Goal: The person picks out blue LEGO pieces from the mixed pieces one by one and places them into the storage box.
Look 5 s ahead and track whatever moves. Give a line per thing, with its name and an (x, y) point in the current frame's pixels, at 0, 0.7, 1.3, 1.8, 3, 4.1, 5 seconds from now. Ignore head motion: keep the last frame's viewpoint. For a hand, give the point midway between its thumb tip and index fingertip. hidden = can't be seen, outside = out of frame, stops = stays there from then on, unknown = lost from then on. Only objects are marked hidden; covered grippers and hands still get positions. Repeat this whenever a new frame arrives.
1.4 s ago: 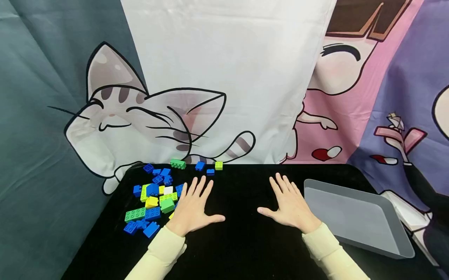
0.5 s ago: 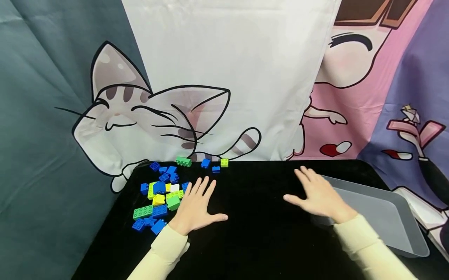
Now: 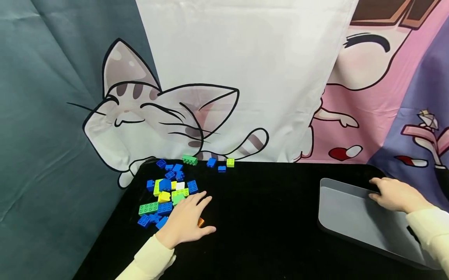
gray storage tray: (374, 221) (368, 222) (312, 217) (268, 219) stops
blue six-stud brick: (192, 187) (192, 187) (192, 187) (194, 186) (237, 206) (262, 223) (262, 223)
left hand: (213, 213) (207, 202) (197, 184) (196, 185) (241, 206) (224, 203) (196, 200)
right hand: (372, 190) (380, 199) (340, 219) (299, 225) (288, 210) stops

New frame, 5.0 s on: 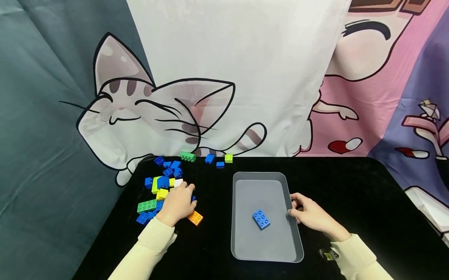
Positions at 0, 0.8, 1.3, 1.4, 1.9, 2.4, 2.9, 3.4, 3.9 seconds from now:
blue four-stud brick: (193, 199) (218, 197) (238, 206) (241, 208) (244, 226) stops
left hand: (194, 197) (220, 198) (242, 207) (245, 209) (254, 221) (232, 210) (198, 186) (171, 177) (165, 179)

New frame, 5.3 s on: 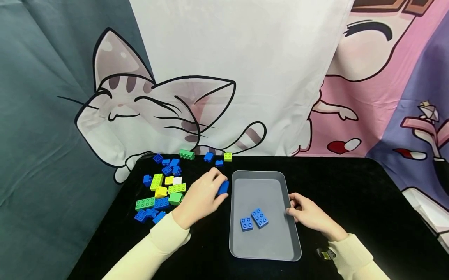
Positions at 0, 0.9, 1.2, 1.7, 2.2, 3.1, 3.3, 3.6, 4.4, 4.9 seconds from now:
tall rounded blue block: (223, 187) (254, 210) (263, 243) stops
tall blue block: (159, 218) (159, 218) (159, 218) (159, 218) (161, 219) (164, 220) (164, 220) (167, 219) (208, 211) (238, 215)
left hand: (226, 188) (260, 215) (262, 221) (240, 216) (202, 213) (166, 221) (165, 221) (168, 219) (210, 211) (240, 216)

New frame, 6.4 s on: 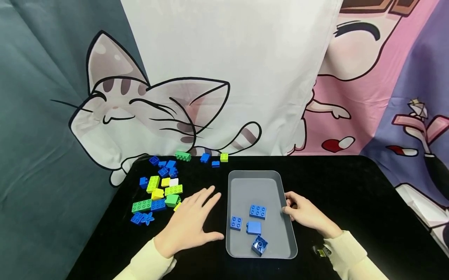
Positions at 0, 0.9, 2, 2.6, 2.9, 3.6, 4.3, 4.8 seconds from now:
blue star-shaped piece: hidden hidden (151, 215) (161, 214) (170, 212) (222, 215) (242, 231) (242, 231)
left hand: (221, 215) (169, 209) (147, 215) (158, 219) (168, 216) (223, 217) (249, 232) (231, 226)

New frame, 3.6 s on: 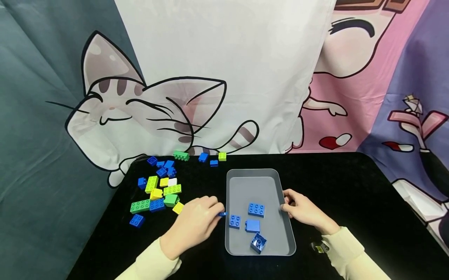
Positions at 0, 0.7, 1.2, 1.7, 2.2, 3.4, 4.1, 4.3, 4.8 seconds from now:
blue star-shaped piece: (221, 214) (242, 231) stops
blue six-stud brick: (156, 205) (156, 205) (156, 205) (156, 205) hidden (160, 203) (195, 203) (206, 204) (235, 209)
left hand: (221, 216) (248, 230) (230, 225) (204, 212) (176, 205) (158, 204) (196, 202) (208, 203) (237, 208)

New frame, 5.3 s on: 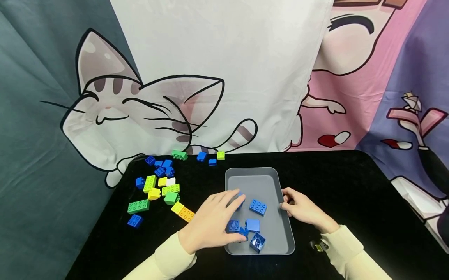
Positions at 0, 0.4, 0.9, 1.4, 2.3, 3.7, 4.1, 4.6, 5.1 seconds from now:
blue four-stud brick: (135, 221) (135, 221) (135, 221) (135, 221) (138, 222) (220, 210) (240, 216) (245, 212) (245, 212)
left hand: (245, 218) (229, 218) (205, 212) (175, 214) (138, 224) (222, 211) (243, 217) (253, 222) (236, 189)

